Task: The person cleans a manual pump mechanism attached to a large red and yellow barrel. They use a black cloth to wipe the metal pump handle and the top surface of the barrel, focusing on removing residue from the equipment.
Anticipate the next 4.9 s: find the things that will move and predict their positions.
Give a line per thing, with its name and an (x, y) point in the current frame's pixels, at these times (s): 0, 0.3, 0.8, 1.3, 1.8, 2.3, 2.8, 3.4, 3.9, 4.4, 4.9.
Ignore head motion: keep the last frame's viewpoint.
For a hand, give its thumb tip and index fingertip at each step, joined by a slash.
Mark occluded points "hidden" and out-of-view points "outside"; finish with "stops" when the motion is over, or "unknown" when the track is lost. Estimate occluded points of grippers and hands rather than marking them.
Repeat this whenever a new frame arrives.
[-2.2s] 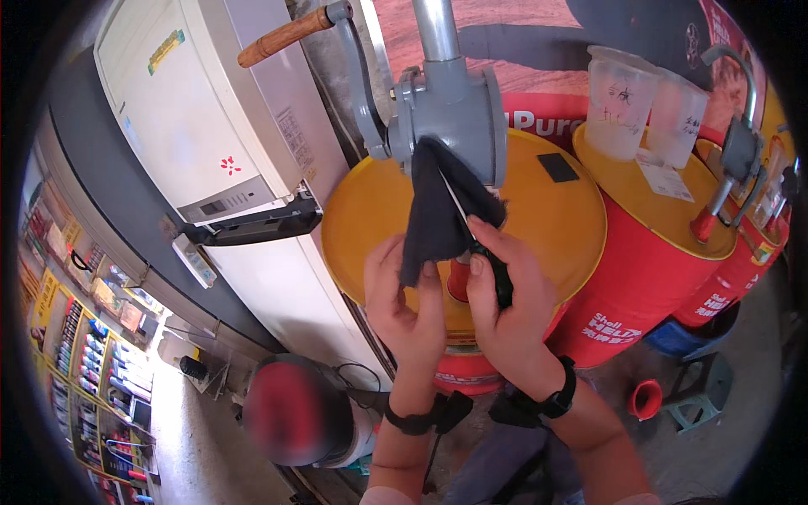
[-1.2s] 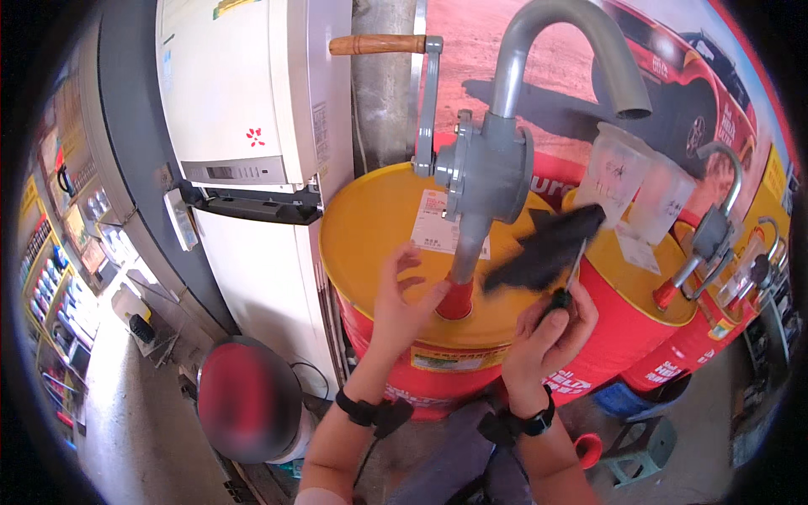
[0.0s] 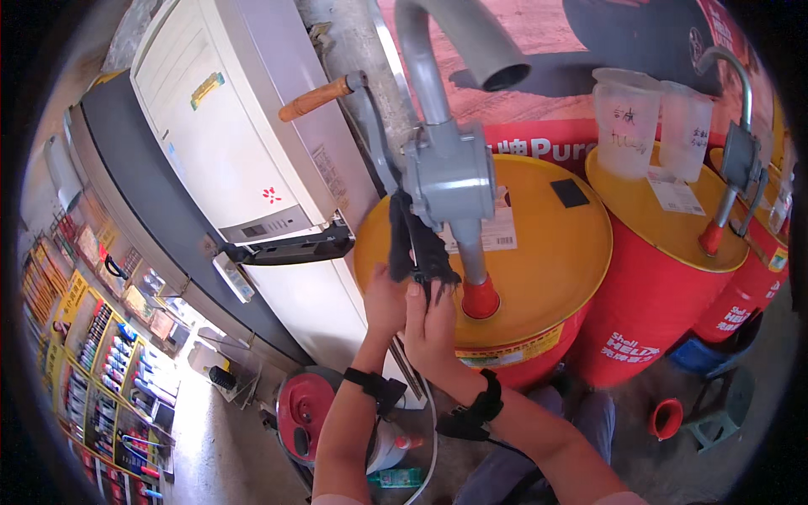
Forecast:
black cloth: (417, 242) (421, 241) (431, 253) (441, 238) (442, 235) (442, 235) (444, 288) (444, 288) (422, 282) (433, 293) (443, 242)
dark-handled screwdriver: (420, 279) hidden hidden hidden hidden (438, 266) (441, 273) (476, 301) (461, 307) (470, 313) (453, 290)
left hand: (410, 281)/(401, 271) (419, 280)/(409, 276) (422, 283)/(412, 274) (422, 281)/(410, 281) (425, 283)/(412, 280) (424, 284)/(412, 282) (423, 278)/(412, 283) (433, 275)/(413, 277) (397, 265)/(396, 260) (434, 293)/(434, 276) (421, 218)/(426, 213)
right hand: (412, 288)/(411, 277) (413, 280)/(410, 274) (425, 288)/(426, 278) (426, 277)/(423, 284) (428, 276)/(426, 246) (436, 265)/(426, 245) (442, 289)/(430, 267) (477, 312)/(467, 298) (464, 316)/(468, 305) (466, 322)/(469, 299) (441, 287)/(451, 268)

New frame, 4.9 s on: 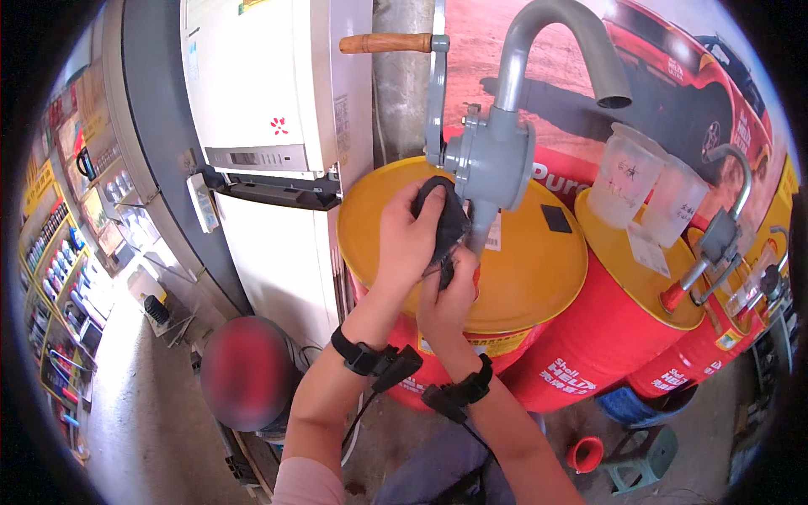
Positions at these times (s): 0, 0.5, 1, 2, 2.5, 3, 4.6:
black cloth: (447, 221) (441, 205) (445, 197) (441, 209) (430, 206) (373, 221) (439, 203)
dark-handled screwdriver: (446, 269) (445, 255) (448, 250) (446, 256) (442, 266) (412, 267) (446, 247)
left hand: (439, 191)/(442, 189) (437, 175)/(436, 184) (439, 172)/(442, 186) (434, 182)/(438, 199) (428, 215)/(425, 177) (349, 167)/(363, 160) (431, 212)/(445, 180)
right hand: (435, 263)/(450, 247) (432, 249)/(444, 236) (432, 246)/(448, 234) (433, 253)/(446, 237) (420, 259)/(438, 234) (410, 279)/(413, 256) (431, 253)/(451, 231)

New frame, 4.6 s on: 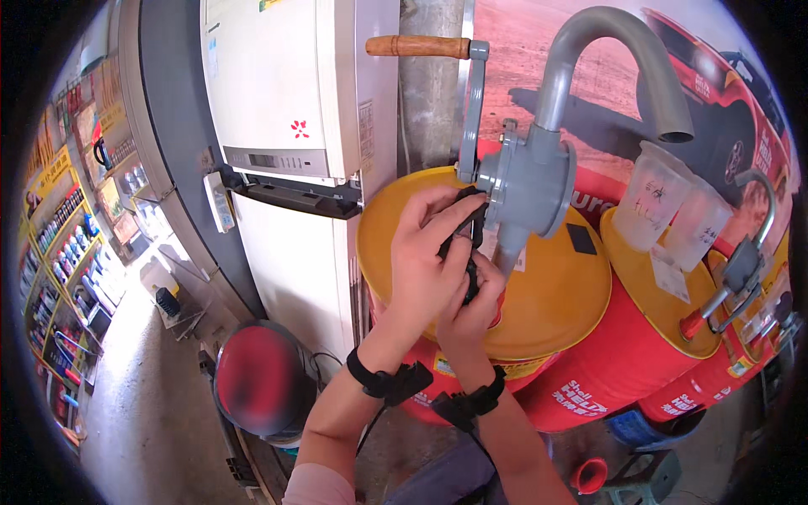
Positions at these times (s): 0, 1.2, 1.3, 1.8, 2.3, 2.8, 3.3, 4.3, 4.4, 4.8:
black cloth: (467, 223) (464, 206) (465, 203) (465, 217) (470, 217) (466, 220) (460, 210) (464, 203) (458, 200) (463, 211)
dark-handled screwdriver: (471, 269) (476, 256) (477, 253) (474, 259) (478, 260) (478, 261) (475, 249) (466, 265) (470, 260) (486, 252)
left hand: (458, 233)/(476, 200) (470, 208)/(452, 198) (470, 206)/(453, 195) (461, 218)/(451, 204) (465, 230)/(458, 211) (451, 210)/(449, 190) (461, 179)/(472, 151) stops
right hand: (456, 274)/(477, 252) (471, 263)/(479, 246) (471, 263)/(479, 245) (470, 268)/(478, 251) (475, 269)/(479, 252) (475, 271)/(480, 252) (471, 264)/(476, 246) (451, 274)/(465, 232) (461, 268)/(473, 227) (480, 251)/(491, 218)

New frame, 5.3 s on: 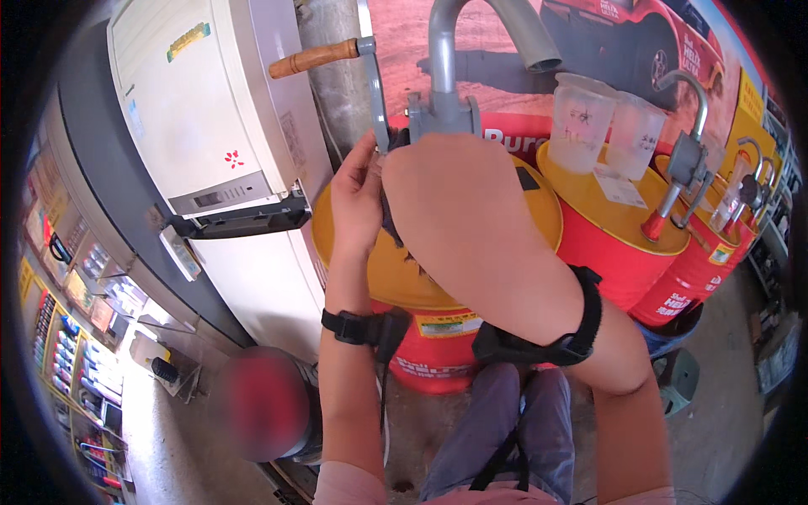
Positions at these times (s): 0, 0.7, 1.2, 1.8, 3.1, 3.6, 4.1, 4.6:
black cloth: (390, 208) (400, 177) (401, 176) (402, 177) (404, 197) (392, 204) (388, 197) (381, 188)
dark-handled screwdriver: hidden hidden hidden (407, 215) (416, 234) (412, 224) (403, 218) (394, 202)
left hand: (382, 157)/(379, 130) (383, 160)/(384, 131) (383, 159)/(387, 130) (384, 165)/(384, 132) (397, 168)/(384, 128) (396, 157)/(387, 129) (394, 157)/(385, 127) (385, 156)/(384, 132)
right hand: (405, 189)/(412, 190) (408, 237)/(405, 180) (400, 244)/(411, 193) (397, 217)/(396, 209) (409, 251)/(418, 220) (406, 235)/(408, 200) (403, 227)/(391, 190) (412, 202)/(422, 192)

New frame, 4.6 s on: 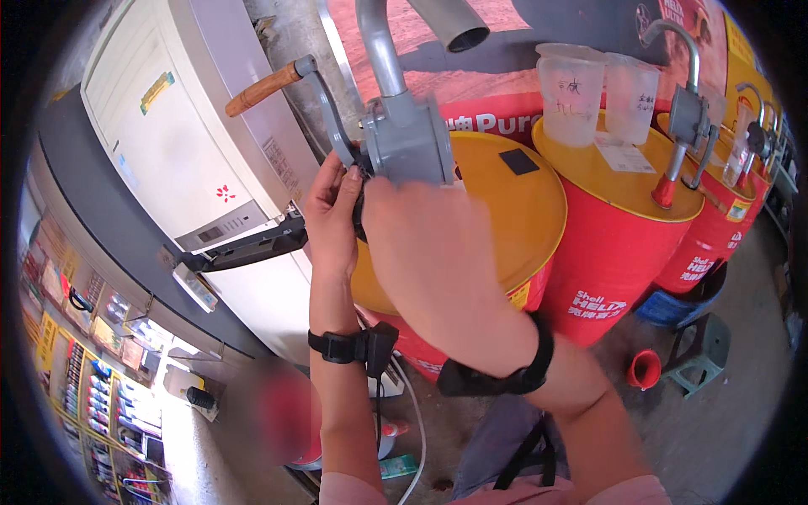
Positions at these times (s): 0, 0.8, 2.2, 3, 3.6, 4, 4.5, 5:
black cloth: (361, 202) (382, 220) (404, 239) (380, 160) (371, 168) (365, 170) (376, 218) (360, 274)
dark-handled screwdriver: (371, 216) (352, 191) hidden hidden hidden hidden (383, 196) (516, 258)
left hand: (358, 169)/(355, 145) (341, 204)/(354, 202) (370, 167)/(366, 147) (370, 174)/(363, 144) (361, 171)/(358, 145) (356, 169)/(359, 144) (357, 188)/(342, 163) (344, 238)/(342, 228)
right hand: (380, 217)/(389, 205) (330, 221)/(329, 188) (377, 193)/(379, 187) (370, 224)/(372, 217) (378, 231)/(380, 222) (366, 230)/(370, 219) (430, 250)/(407, 206) (514, 262)/(504, 246)

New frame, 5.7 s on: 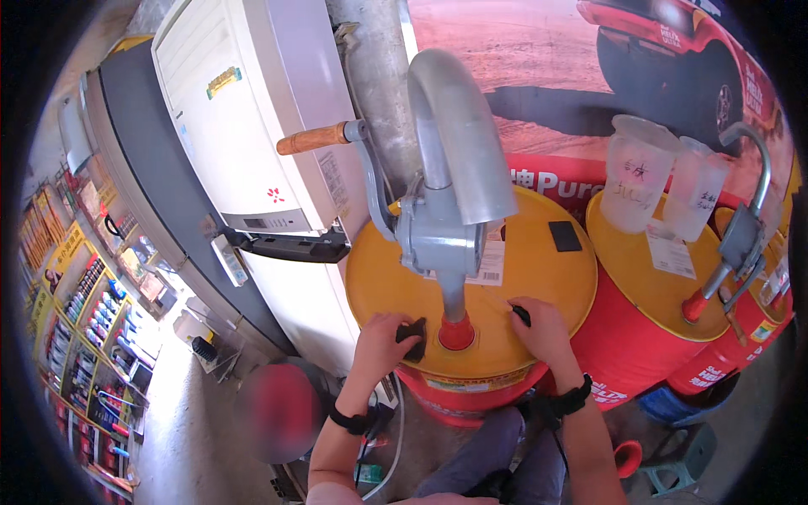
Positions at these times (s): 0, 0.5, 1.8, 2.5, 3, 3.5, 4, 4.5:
black cloth: (412, 338) (378, 326) (405, 264) (407, 278) (404, 250) (382, 191) (380, 193) (382, 215)
dark-handled screwdriver: (519, 312) (531, 307) (401, 228) (407, 227) (411, 227) (391, 167) (393, 175) (399, 220)
left hand: (414, 338)/(407, 321) (372, 307)/(368, 299) (406, 228)/(394, 197) (406, 234)/(399, 205) (401, 225)/(398, 206) (391, 229)/(394, 224) (389, 230)/(394, 223) (389, 233)/(393, 216)
right hand: (515, 315)/(516, 304) (525, 309)/(524, 296) (436, 258)/(434, 244) (426, 262)/(425, 247) (436, 260)/(427, 226) (407, 223)/(407, 181) (408, 232)/(408, 187) (408, 275)/(410, 230)

